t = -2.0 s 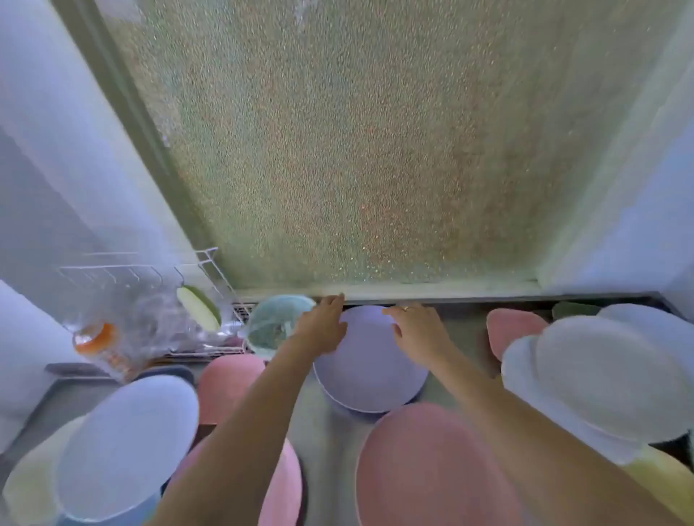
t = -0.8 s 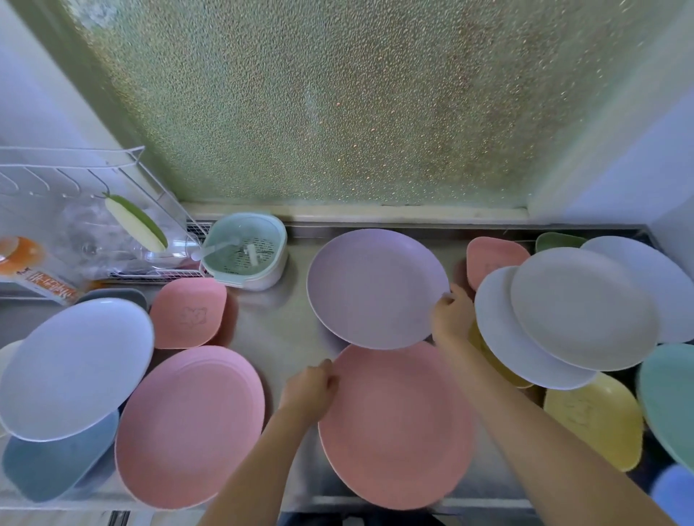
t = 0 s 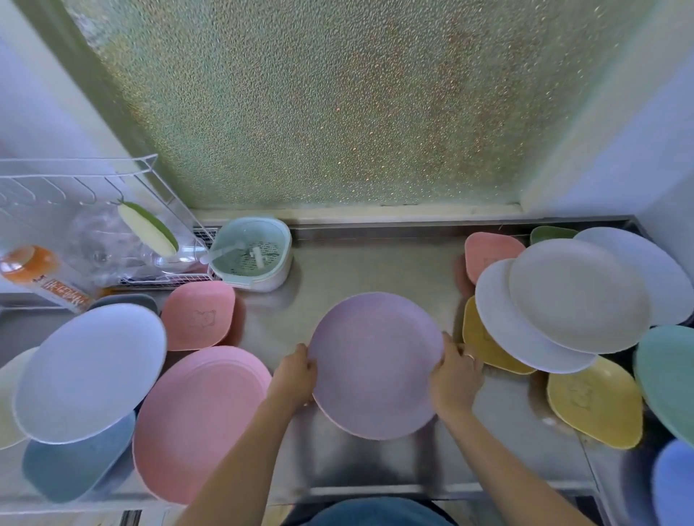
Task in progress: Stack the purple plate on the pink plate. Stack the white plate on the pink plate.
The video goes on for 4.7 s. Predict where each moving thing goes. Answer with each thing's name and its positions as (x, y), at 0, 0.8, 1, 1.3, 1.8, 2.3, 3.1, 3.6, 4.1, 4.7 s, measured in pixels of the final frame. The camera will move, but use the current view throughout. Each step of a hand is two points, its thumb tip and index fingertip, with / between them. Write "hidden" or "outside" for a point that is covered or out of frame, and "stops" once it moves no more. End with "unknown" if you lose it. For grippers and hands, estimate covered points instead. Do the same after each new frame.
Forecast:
large purple plate: (376, 364) (402, 372) stops
round pink plate: (202, 423) (202, 423) (202, 430) (200, 430) (260, 381) (361, 368) (364, 375) (397, 374) stops
round off-white plate: (579, 296) (579, 296) (579, 296) (579, 296) (579, 296) (579, 296) (579, 296) (579, 296) (582, 295) (504, 285)
left hand: (312, 359)/(310, 367) (234, 379)/(229, 373) (162, 440)/(154, 423) (134, 493)/(132, 474) (185, 400)/(198, 412) (291, 363)/(290, 359) (296, 363)/(289, 368) (332, 350)/(327, 357) stops
right hand: (448, 358)/(445, 334) (341, 362)/(333, 331) (265, 370)/(258, 342) (271, 374)/(254, 352) (323, 324)/(309, 310) (423, 338)/(412, 323) (424, 353)/(427, 332) (547, 340)/(559, 336) (554, 338)/(551, 332) (499, 328)/(504, 327)

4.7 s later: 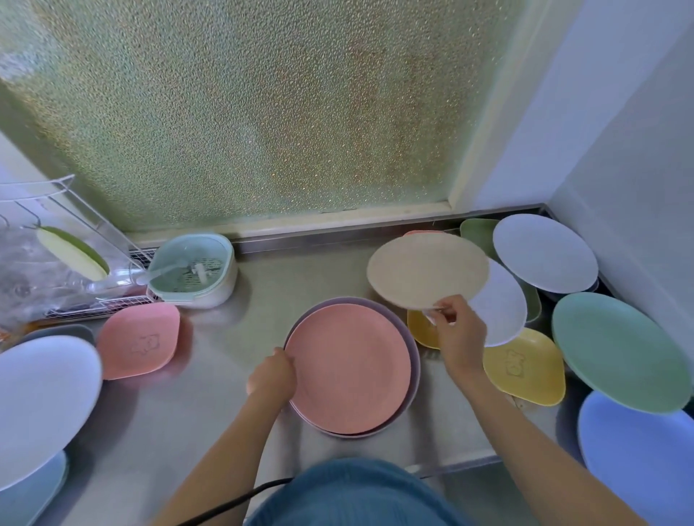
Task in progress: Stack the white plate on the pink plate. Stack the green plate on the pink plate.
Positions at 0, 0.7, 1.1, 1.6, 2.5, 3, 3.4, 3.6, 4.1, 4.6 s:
round off-white plate: (428, 270) (346, 359) (345, 367) (349, 367) (361, 360) (361, 360) (361, 360) hidden hidden hidden
round green plate: (622, 352) (622, 352) (622, 352) (622, 352) (630, 346) (525, 292) (367, 340) (352, 362) stops
left hand: (284, 357)/(279, 363) (277, 347)/(279, 368) (284, 362)/(285, 351) (290, 358)/(289, 347) (511, 334)/(511, 331) (462, 263)/(448, 268) (310, 312)/(303, 315) (292, 337)/(288, 332) (287, 346)/(292, 331) (284, 345)/(290, 329)
right hand: (431, 311)/(435, 309) (378, 415)/(384, 410) (405, 359)/(408, 364) (411, 365)/(419, 367) (599, 397)/(583, 394) (557, 343)/(550, 364) (421, 350)/(428, 377) (411, 363)/(411, 389) (413, 366)/(422, 351) (415, 365)/(422, 360)

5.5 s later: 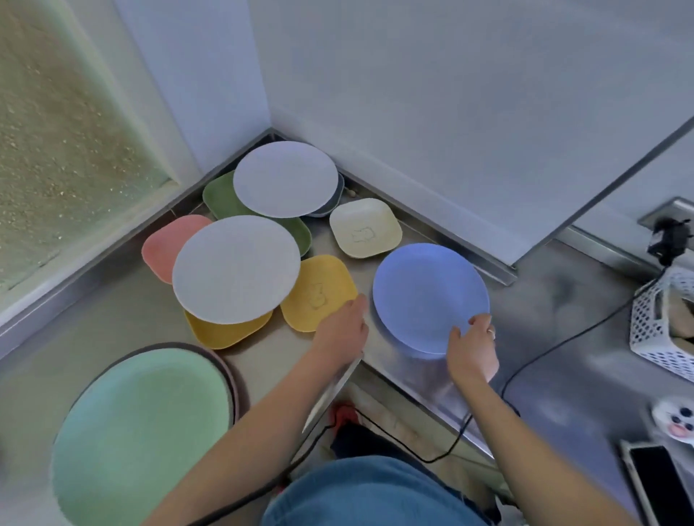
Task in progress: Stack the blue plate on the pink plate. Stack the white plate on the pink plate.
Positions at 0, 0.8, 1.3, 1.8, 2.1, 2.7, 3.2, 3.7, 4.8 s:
round blue plate: (430, 298) (416, 308) (243, 368) (147, 429) (154, 431) (159, 436) (162, 433) (162, 433) hidden
round white plate: (236, 269) (236, 269) (236, 269) (236, 269) (236, 269) (236, 269) (238, 271) (226, 274) (161, 433)
left hand: (361, 320)/(363, 306) (361, 292)/(356, 295) (157, 396)/(158, 391) (41, 499)/(38, 487) (50, 501)/(49, 486) (51, 510)/(33, 473) (54, 512)/(42, 474) (56, 510)/(48, 473) (59, 482)/(56, 480)
right hand: (461, 330)/(471, 327) (472, 325)/(473, 310) (301, 334)/(292, 310) (192, 369)/(184, 346) (200, 370)/(187, 342) (200, 369)/(190, 346) (248, 307)/(258, 330) (255, 310)/(249, 314) (214, 383)/(238, 391)

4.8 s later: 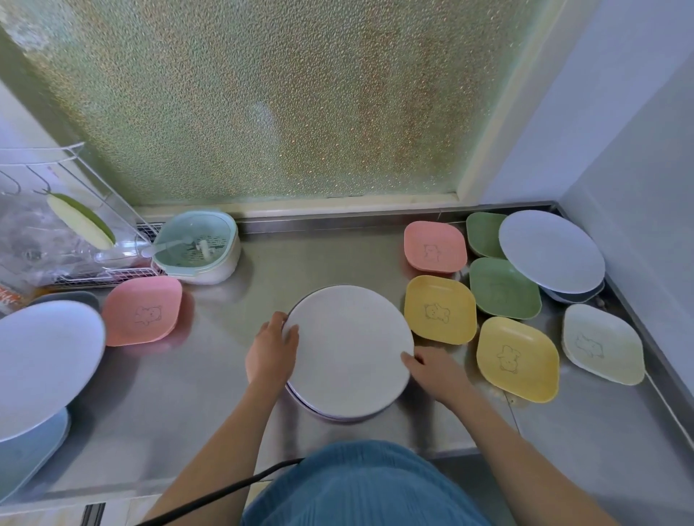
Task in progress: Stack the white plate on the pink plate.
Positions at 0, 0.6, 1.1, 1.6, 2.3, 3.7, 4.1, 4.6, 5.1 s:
round white plate: (552, 252) (552, 252) (552, 252) (555, 245) (494, 257) (352, 349) (350, 348) (262, 356) (221, 360)
round white plate: (38, 369) (38, 369) (38, 369) (38, 369) (38, 369) (38, 369) (38, 369) (38, 369) outside
left hand: (293, 326)/(287, 323) (286, 320)/(281, 325) (411, 260)/(413, 250) (503, 260)/(507, 254) (434, 228)/(420, 242) (281, 344)/(274, 366) (286, 346)/(281, 338) (194, 365)/(191, 356) (52, 383)/(89, 388)
right hand: (402, 353)/(413, 373) (409, 344)/(415, 367) (532, 299)/(519, 310) (558, 289)/(555, 296) (506, 304)/(523, 311) (398, 337)/(410, 343) (397, 341)/(402, 329) (320, 339)/(325, 326) (244, 327)/(260, 311)

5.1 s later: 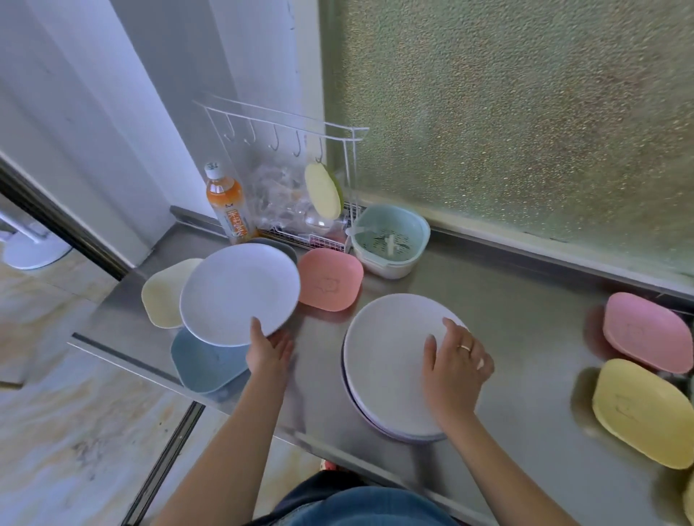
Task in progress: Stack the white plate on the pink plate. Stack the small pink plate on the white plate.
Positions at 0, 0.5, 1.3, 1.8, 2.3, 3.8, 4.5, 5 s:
round white plate: (240, 294) (259, 289) (401, 348) (425, 373) (415, 364) stops
small pink square plate: (330, 280) (330, 280) (330, 280) (330, 280) (330, 280) (329, 289) (392, 292) (409, 357)
left hand: (261, 316)/(273, 329) (274, 331)/(264, 321) (352, 333)/(349, 356) (358, 347)/(344, 361) (351, 346)/(347, 321) (317, 299)/(313, 313) (345, 274)/(343, 289) (358, 325)/(361, 303)
right hand: (434, 339)/(444, 328) (364, 303)/(369, 296) (465, 335)/(466, 333) (487, 364)/(490, 352) (470, 359)/(477, 339) (368, 285)/(360, 281) (434, 294)/(432, 277) (455, 338)/(447, 323)

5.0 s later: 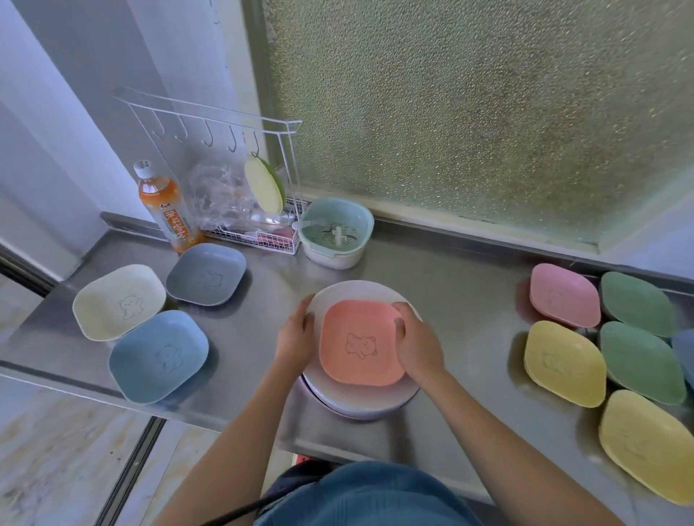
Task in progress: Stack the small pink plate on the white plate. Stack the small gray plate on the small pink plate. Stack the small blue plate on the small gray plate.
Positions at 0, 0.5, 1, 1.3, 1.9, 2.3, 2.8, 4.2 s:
small gray square plate: (206, 274) (206, 274) (206, 274) (205, 273) (251, 257) (345, 274) (366, 330) (371, 331)
left hand: (308, 314)/(311, 293) (308, 315)/(311, 294) (247, 311)/(243, 300) (236, 310)/(228, 295) (259, 283)/(264, 290) (357, 315)/(362, 322) (319, 330)/(318, 322) (109, 355)/(93, 358)
right hand: (400, 316)/(392, 303) (399, 316)/(392, 301) (389, 301)/(392, 289) (374, 301)/(378, 290) (371, 291)/(370, 284) (383, 275)/(376, 280) (398, 312)/(392, 290) (208, 314)/(209, 305)

